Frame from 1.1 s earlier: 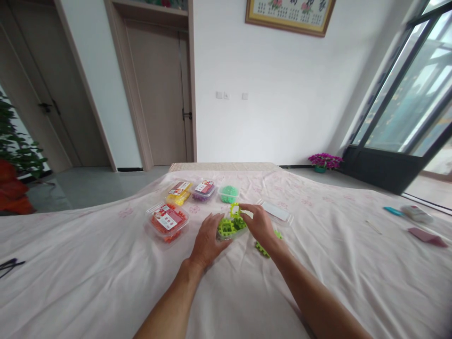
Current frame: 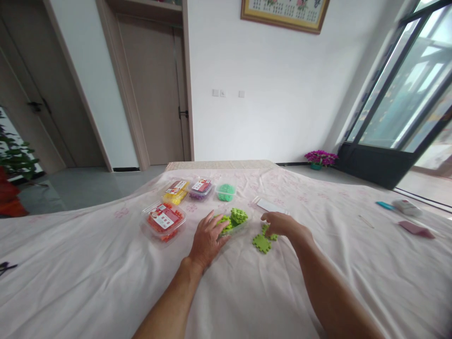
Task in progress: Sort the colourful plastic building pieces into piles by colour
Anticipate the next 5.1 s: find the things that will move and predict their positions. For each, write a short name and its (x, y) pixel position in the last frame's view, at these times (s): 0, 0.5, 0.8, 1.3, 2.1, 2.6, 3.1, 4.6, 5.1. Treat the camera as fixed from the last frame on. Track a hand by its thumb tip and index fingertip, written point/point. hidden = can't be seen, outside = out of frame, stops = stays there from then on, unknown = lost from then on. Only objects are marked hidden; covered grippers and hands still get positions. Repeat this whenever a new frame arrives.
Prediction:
lime green toothed piece: (269, 233) (266, 230) (266, 227) (247, 209) hidden hidden hidden hidden hidden
lime green toothed square piece: (262, 243) (262, 243) (262, 243) (262, 243) (262, 243) (260, 244) (265, 214) hidden hidden
left hand: (230, 236)/(230, 223) (225, 232)/(226, 221) (221, 230)/(223, 220) (222, 232)/(225, 222) (224, 231)/(223, 219) (221, 228)/(217, 211) (224, 231)/(221, 218) (223, 230)/(227, 217) (217, 226)/(219, 223)
right hand: (269, 235)/(261, 221) (273, 237)/(262, 223) (272, 236)/(262, 221) (251, 216)/(244, 202) (244, 219)/(239, 218) (262, 254)/(258, 236) (269, 219)/(264, 209) (275, 216)/(277, 214) (279, 214)/(279, 216)

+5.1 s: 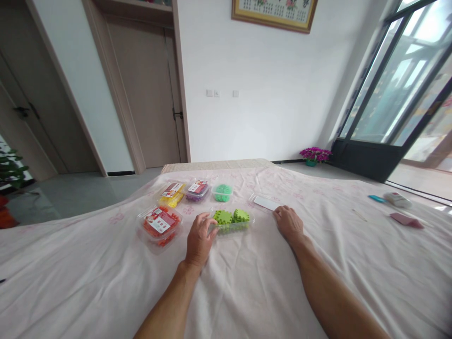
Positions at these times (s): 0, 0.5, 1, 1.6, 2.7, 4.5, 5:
clear lid with label: (266, 202) (269, 203) (270, 203) (277, 195) (227, 214) (226, 215) (237, 214)
left hand: (214, 228)/(216, 224) (212, 228)/(214, 222) (212, 229)/(214, 219) (212, 229)/(214, 220) (209, 218)/(207, 216) (212, 220)/(205, 229) (212, 224)/(213, 224)
right hand: (276, 212)/(275, 214) (277, 212)/(277, 214) (282, 204)/(283, 204) (288, 202)/(286, 201) (243, 202)/(244, 208) (236, 203)/(240, 209) (254, 213)/(256, 218)

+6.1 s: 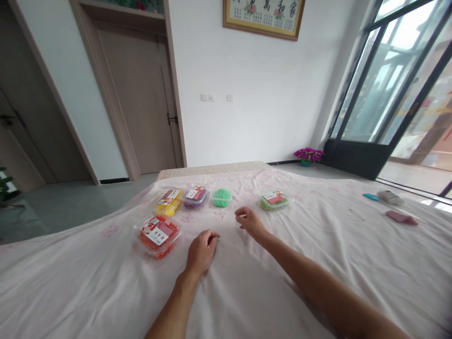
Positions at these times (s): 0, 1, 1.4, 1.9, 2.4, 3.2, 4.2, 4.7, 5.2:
clear tub of lime green pieces: (275, 202) (275, 202) (275, 202) (275, 202) (275, 202) (285, 217) (277, 214) stops
clear lid with label: (275, 198) (275, 198) (275, 198) (275, 198) (275, 198) (284, 210) (277, 208) stops
clear tub of mint green pieces: (222, 198) (244, 192) (252, 192) (252, 194) (254, 194) (262, 201) stops
lidded box of purple pieces: (196, 197) (196, 197) (196, 197) (196, 197) (196, 197) (196, 197) (199, 197) (200, 197) (225, 206)
right hand: (238, 217)/(237, 214) (238, 196)/(238, 190) (247, 195)/(250, 188) (255, 197)/(255, 193) (257, 195)/(255, 195) (281, 226)/(283, 206) (301, 214)/(298, 207) (300, 215)/(299, 209) (297, 216)/(297, 210)

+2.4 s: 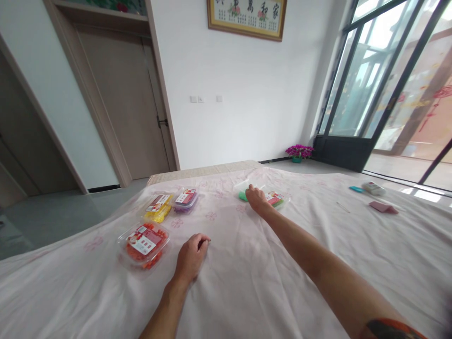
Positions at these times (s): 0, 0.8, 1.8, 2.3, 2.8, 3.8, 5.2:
clear tub of lime green pieces: (273, 202) (277, 217) (277, 213) stops
clear lid with label: (273, 198) (276, 209) stops
clear tub of mint green pieces: (244, 194) (257, 201) stops
lidded box of purple pieces: (185, 200) (185, 200) (190, 200) (192, 200) (220, 208) (230, 206) (230, 206)
lidded box of red pieces: (144, 244) (144, 244) (144, 244) (144, 244) (144, 244) (156, 246) (237, 226)
right hand: (247, 195)/(245, 195) (271, 224)/(272, 205) (289, 211)/(286, 204) (288, 212)/(288, 206) (286, 214)/(286, 207) (284, 216)/(287, 206) (284, 217)/(287, 206)

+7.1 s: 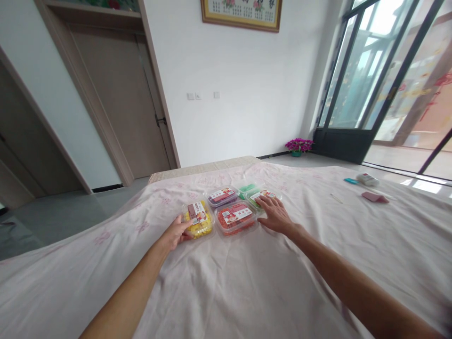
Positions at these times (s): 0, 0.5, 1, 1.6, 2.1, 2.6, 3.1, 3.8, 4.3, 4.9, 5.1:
left hand: (198, 219)/(191, 216) (200, 214)/(193, 212) (185, 225)/(184, 220) (143, 254)/(143, 243) (126, 252)/(124, 242) (125, 250)/(126, 244) (166, 238)/(168, 230) stops
right hand: (261, 218)/(255, 200) (256, 212)/(252, 199) (252, 216)/(237, 205) (215, 331)/(198, 292) (216, 295)/(207, 287) (223, 268)/(216, 260) (223, 267)/(217, 260) (223, 266)/(217, 260) (224, 265)/(217, 260) (222, 251)/(223, 253) (215, 242)/(213, 243)

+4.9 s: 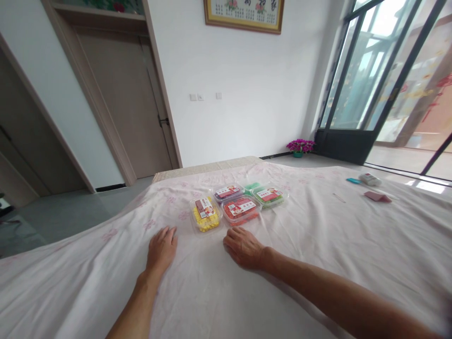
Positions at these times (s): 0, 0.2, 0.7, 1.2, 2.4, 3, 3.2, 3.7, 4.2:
lidded box of yellow pieces: (206, 214) (206, 214) (205, 214) (199, 223) (198, 241) (192, 241) (190, 236) (191, 237) (197, 230)
left hand: (173, 236)/(174, 228) (174, 236)/(174, 228) (174, 235)/(175, 228) (180, 228)/(183, 220) (186, 233)/(192, 225) (165, 225)/(170, 216) (160, 228)/(165, 213) (169, 222)/(167, 218) (199, 227)/(175, 213)
right hand: (228, 247)/(229, 249) (221, 238)/(219, 239) (215, 221)/(209, 215) (204, 239)/(205, 230) (225, 219)/(216, 212) (219, 234)/(211, 228) (212, 238)/(209, 232) (206, 252)/(200, 242) (213, 228)/(209, 227)

